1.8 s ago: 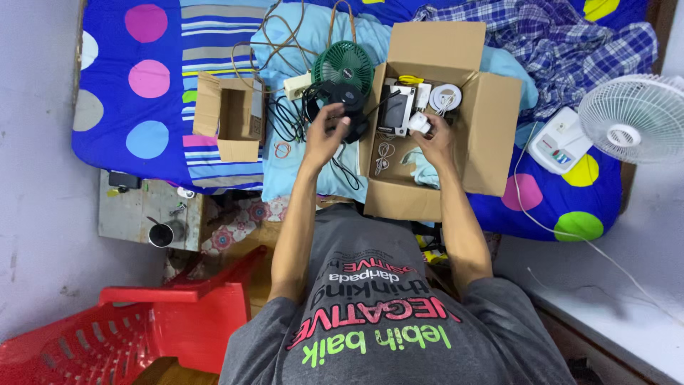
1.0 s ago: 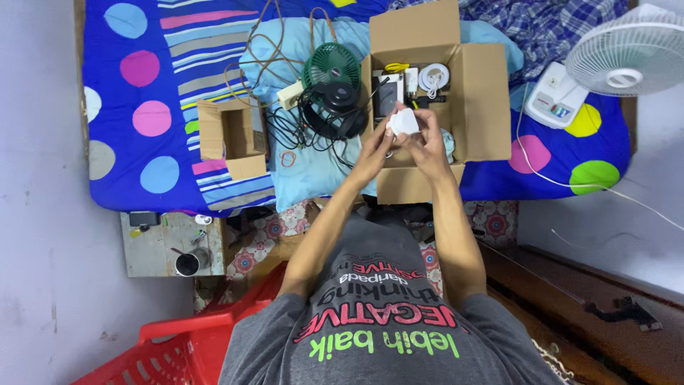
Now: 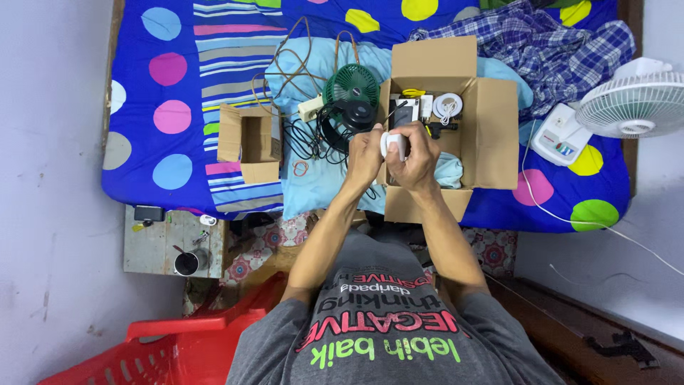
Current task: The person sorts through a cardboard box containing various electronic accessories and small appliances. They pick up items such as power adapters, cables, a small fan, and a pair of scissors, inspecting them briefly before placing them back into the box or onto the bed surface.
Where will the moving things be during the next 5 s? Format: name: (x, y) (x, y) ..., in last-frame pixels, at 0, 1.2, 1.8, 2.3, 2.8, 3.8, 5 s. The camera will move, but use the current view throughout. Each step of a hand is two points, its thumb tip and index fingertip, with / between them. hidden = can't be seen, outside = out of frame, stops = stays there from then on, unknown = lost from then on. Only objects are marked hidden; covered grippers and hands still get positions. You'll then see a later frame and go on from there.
white plug adapter: (394, 145) (354, 145) (355, 144) (347, 143) (340, 142) (326, 147) (326, 147)
white round plug adapter: (385, 144) (307, 141) (340, 120) (345, 132) (314, 138) stops
coiled white cable: (392, 145) (392, 145) (392, 145) (392, 145) (392, 145) (392, 145) (403, 129)
left hand: (379, 124)/(384, 150) (296, 126)/(307, 142) (334, 127)/(331, 128) (295, 129)/(296, 122) (300, 130)/(301, 124) (331, 123)/(332, 117) (399, 145)/(397, 135)
right hand: (390, 140)/(397, 132) (337, 148)/(337, 118) (350, 125)/(346, 129) (339, 136)/(345, 131) (334, 144)/(337, 129) (399, 141)/(397, 140) (404, 144)/(405, 135)

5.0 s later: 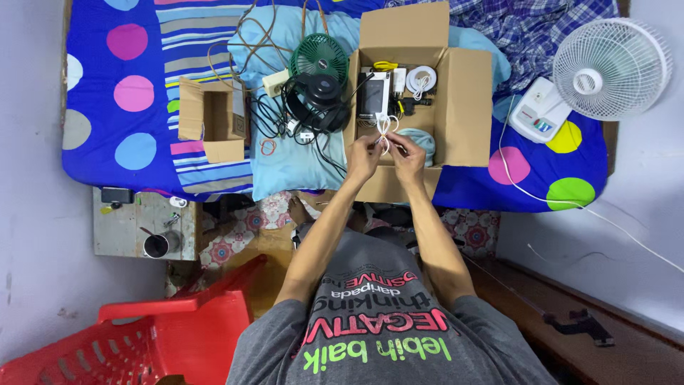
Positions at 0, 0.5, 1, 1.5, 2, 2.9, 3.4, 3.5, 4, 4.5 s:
coiled white cable: (385, 133) (381, 141) (277, 128) (218, 146) (264, 123) (277, 132) stops
black and white product box: (374, 95) (374, 95) (374, 95) (374, 95) (374, 95) (374, 95) (384, 104) (380, 101) (406, 108) (342, 161)
left hand: (383, 143)/(381, 132) (375, 148)/(376, 140) (271, 136)/(271, 133) (220, 150)/(215, 151) (274, 124)/(252, 117) (336, 120)/(336, 113) (286, 143)/(285, 136) (281, 146)/(280, 139) (260, 140)/(263, 133) (348, 174)/(343, 147)
right hand: (388, 143)/(390, 133) (385, 145)/(386, 142) (336, 148)/(338, 142) (269, 155)/(269, 150) (329, 159)/(326, 156) (419, 135)/(418, 132) (383, 111)/(385, 112) (379, 110)/(384, 114) (414, 121)/(412, 122) (371, 175)/(373, 154)

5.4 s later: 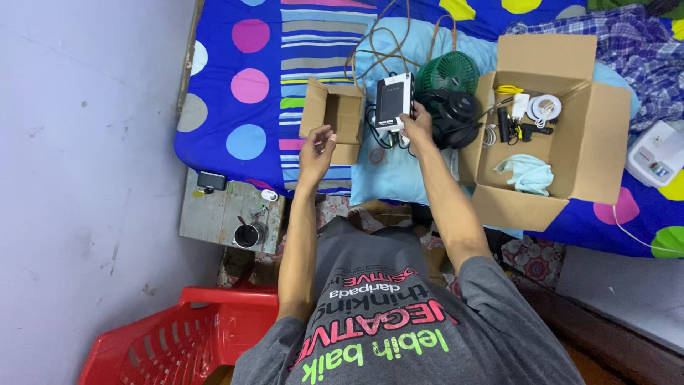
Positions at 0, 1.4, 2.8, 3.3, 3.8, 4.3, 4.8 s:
black and white product box: (393, 102) (395, 117) stops
black stick-shaped device: (503, 124) (503, 124) (411, 140) hidden hidden hidden hidden
coiled white USB cable: (489, 135) (489, 135) (489, 135) (489, 135) (489, 135) (497, 147) (511, 155)
left hand: (334, 137)/(328, 126) (482, 123)/(481, 112) (377, 131)/(376, 123) (396, 122)/(395, 116) (405, 125)/(404, 119) (408, 124)/(407, 117) (393, 135)/(390, 128)
right hand: (400, 114)/(407, 101) (524, 148)/(524, 132) (417, 137)/(416, 136) (475, 150)/(469, 147) (467, 167)/(469, 145) (497, 151)/(493, 136) (488, 156)/(485, 154)

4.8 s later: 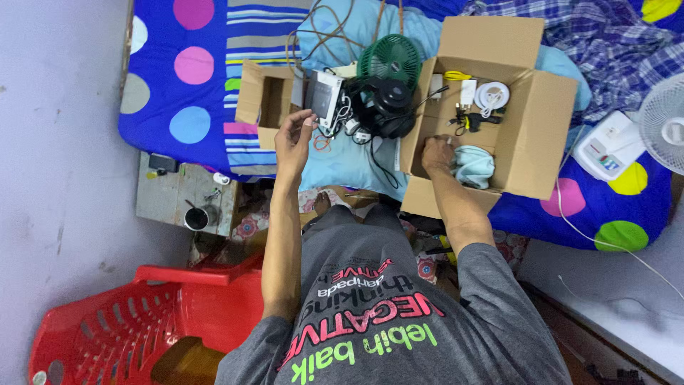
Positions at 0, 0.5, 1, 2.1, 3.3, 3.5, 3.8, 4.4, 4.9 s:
coiled white USB cable: (446, 141) (442, 153) (442, 153) (413, 149) (373, 195) (375, 203) (366, 190) (303, 132) (327, 142)
orange rubber band: hidden hidden hidden hidden (386, 181) (386, 184) (424, 147) (324, 146) (324, 146)
left hand: (310, 120)/(311, 113) (311, 117)/(311, 108) (316, 117)/(307, 101) (382, 148)/(377, 123) (375, 184)/(374, 166) (377, 193)/(377, 181) (358, 186)/(353, 176) (288, 124)/(283, 121) (314, 134)/(309, 124)
right hand: (429, 141)/(427, 139) (395, 143)/(396, 140) (383, 132)/(379, 125) (422, 147)/(426, 140) (387, 188)/(386, 181) (389, 194)/(389, 187) (435, 147)/(431, 152) (347, 143)/(348, 142) (350, 139)/(345, 130)

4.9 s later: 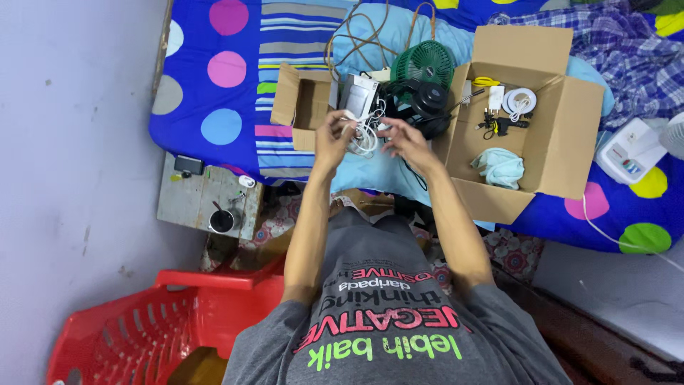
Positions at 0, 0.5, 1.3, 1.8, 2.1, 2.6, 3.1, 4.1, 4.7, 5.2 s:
coiled white USB cable: (364, 136) (405, 145) (394, 148) (388, 149) stops
short black USB cable: (488, 125) (488, 125) (488, 125) (488, 125) (492, 117) (511, 122) (480, 147) (444, 217) (444, 254) (449, 270)
left hand: (353, 127)/(348, 117) (378, 132)/(376, 122) (443, 113)/(441, 106) (426, 115)/(422, 106) (415, 113)/(410, 106) (495, 141)/(498, 107) (471, 157)/(476, 157) (436, 237)/(442, 224) (432, 254)/(437, 252) (445, 275)/(442, 272)
right hand: (390, 132)/(384, 124) (408, 149)/(410, 153) (502, 143)/(510, 133) (476, 124)/(496, 103) (483, 126)/(488, 116) (517, 139)/(528, 131) (488, 165)/(502, 160) (459, 237)/(463, 235) (451, 268)/(459, 262) (460, 284)/(477, 270)

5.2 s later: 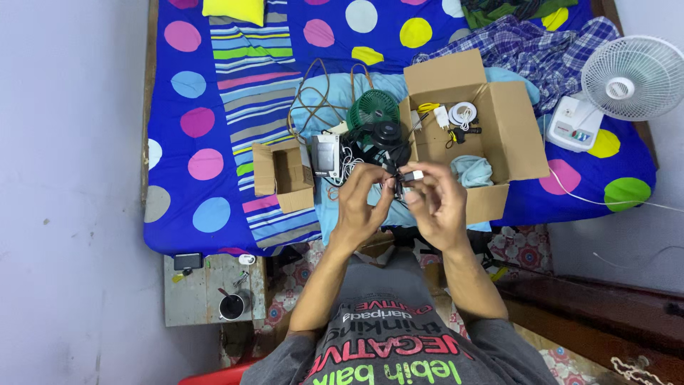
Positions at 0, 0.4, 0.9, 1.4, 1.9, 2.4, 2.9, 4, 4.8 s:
short black USB cable: (398, 180) (399, 180) (399, 178) (400, 179) (396, 174) (399, 166) (394, 158) (391, 163) (383, 156)
left hand: (392, 179)/(387, 175) (395, 179)/(396, 170) (390, 184)/(392, 175) (400, 187)/(399, 175) (396, 180)/(394, 173) (397, 173)/(394, 164) (392, 172)/(389, 159) (392, 174)/(388, 159) (382, 165)/(366, 157)
right hand: (411, 188)/(415, 165) (406, 179)/(403, 163) (403, 188)/(406, 163) (406, 189)/(411, 163) (401, 183)/(403, 162) (403, 175)/(407, 163) (399, 169)/(403, 154) (401, 166)/(404, 154) (391, 165)/(393, 157)

